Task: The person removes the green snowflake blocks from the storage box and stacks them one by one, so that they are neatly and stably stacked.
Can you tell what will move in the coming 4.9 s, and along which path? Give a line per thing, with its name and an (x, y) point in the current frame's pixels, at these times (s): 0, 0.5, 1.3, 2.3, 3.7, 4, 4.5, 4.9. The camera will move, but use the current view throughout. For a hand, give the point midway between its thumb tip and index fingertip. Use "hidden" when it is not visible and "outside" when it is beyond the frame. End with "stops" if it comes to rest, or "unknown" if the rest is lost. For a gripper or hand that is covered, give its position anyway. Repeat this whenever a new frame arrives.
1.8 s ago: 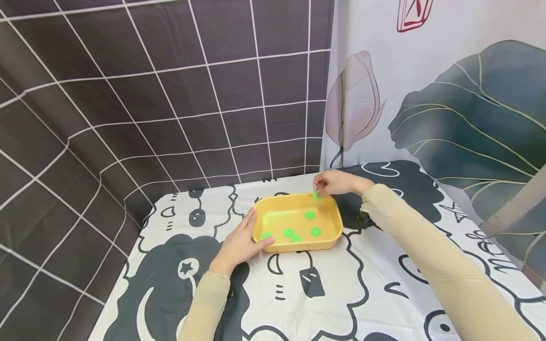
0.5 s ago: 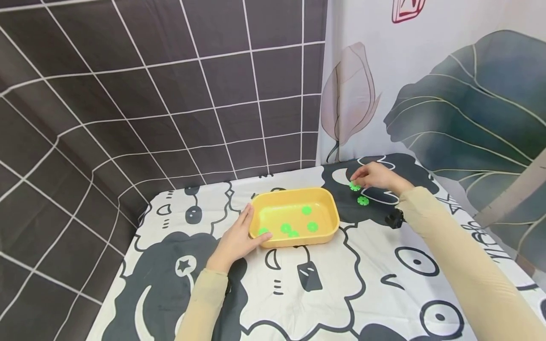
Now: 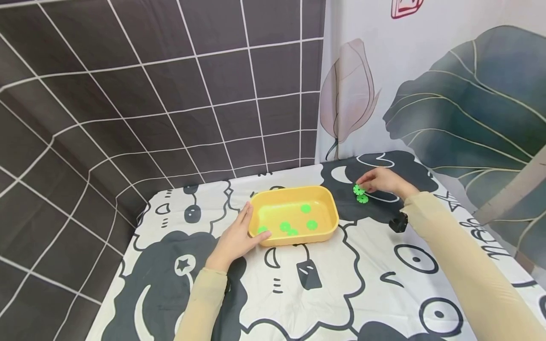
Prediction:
right hand: (364, 186) (368, 190) (369, 195) (364, 199) stops

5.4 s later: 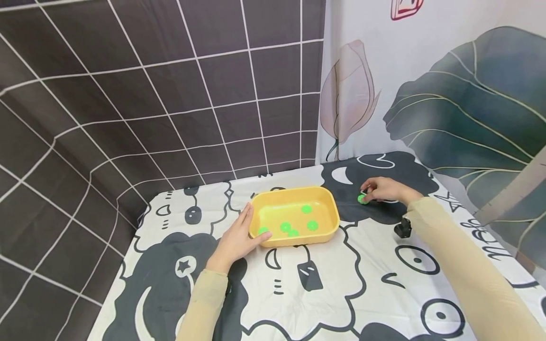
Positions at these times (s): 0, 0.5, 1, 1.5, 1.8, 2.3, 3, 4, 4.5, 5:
right hand: (366, 195) (359, 188) (338, 180) (321, 181) (315, 185) (309, 191) (307, 198) (310, 207) (308, 208) (309, 213)

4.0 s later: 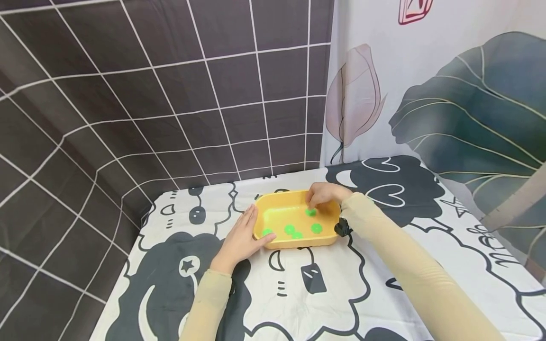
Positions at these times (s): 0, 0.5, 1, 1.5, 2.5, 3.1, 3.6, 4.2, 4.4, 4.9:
green snowflake block: (311, 212) (310, 213) (308, 216) (308, 220) (301, 219) (297, 207) (300, 200) (313, 188) (320, 187) (343, 183)
right hand: (314, 209) (312, 210) (313, 215) (314, 222) (307, 219) (302, 207) (303, 200) (315, 188) (322, 186) (345, 180)

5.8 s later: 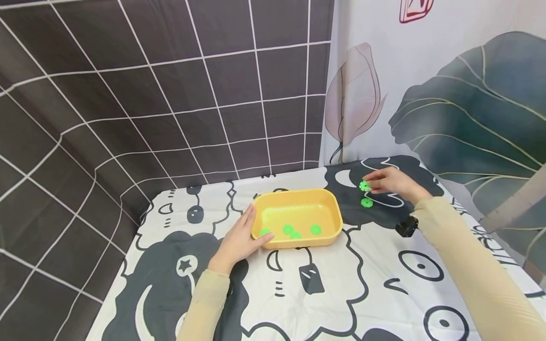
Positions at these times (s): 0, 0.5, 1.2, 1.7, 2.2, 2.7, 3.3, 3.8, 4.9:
green snowflake block: (365, 186) (370, 195) (367, 201) stops
right hand: (370, 183) (376, 190) (374, 197) (373, 197) (372, 197) (371, 203) stops

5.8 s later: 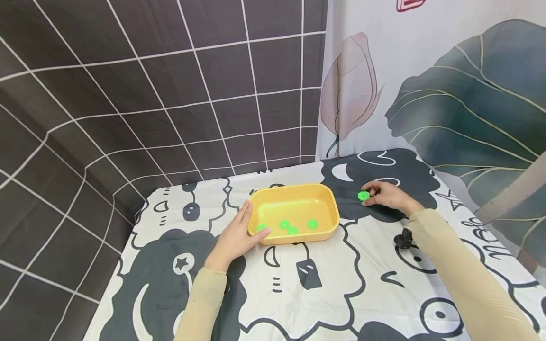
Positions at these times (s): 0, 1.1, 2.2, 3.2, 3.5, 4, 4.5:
right hand: (366, 197) (358, 182) (308, 180) (292, 207) (291, 212) (288, 218) (285, 221)

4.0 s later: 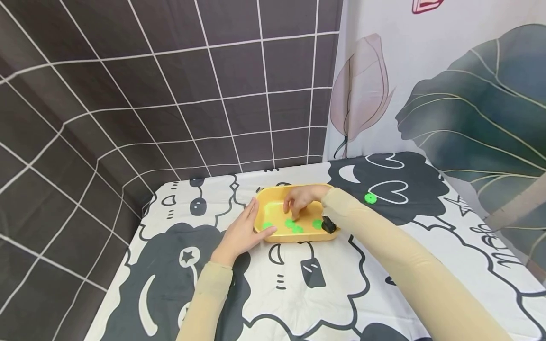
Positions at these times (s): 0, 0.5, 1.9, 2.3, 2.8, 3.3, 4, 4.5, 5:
green snowflake block: (291, 224) (291, 224) (290, 224) (290, 225) (289, 220) (291, 211) (300, 193) (320, 178) (343, 175)
right hand: (294, 217) (292, 219) (294, 223) (294, 223) (293, 220) (296, 210) (305, 191) (326, 177) (350, 172)

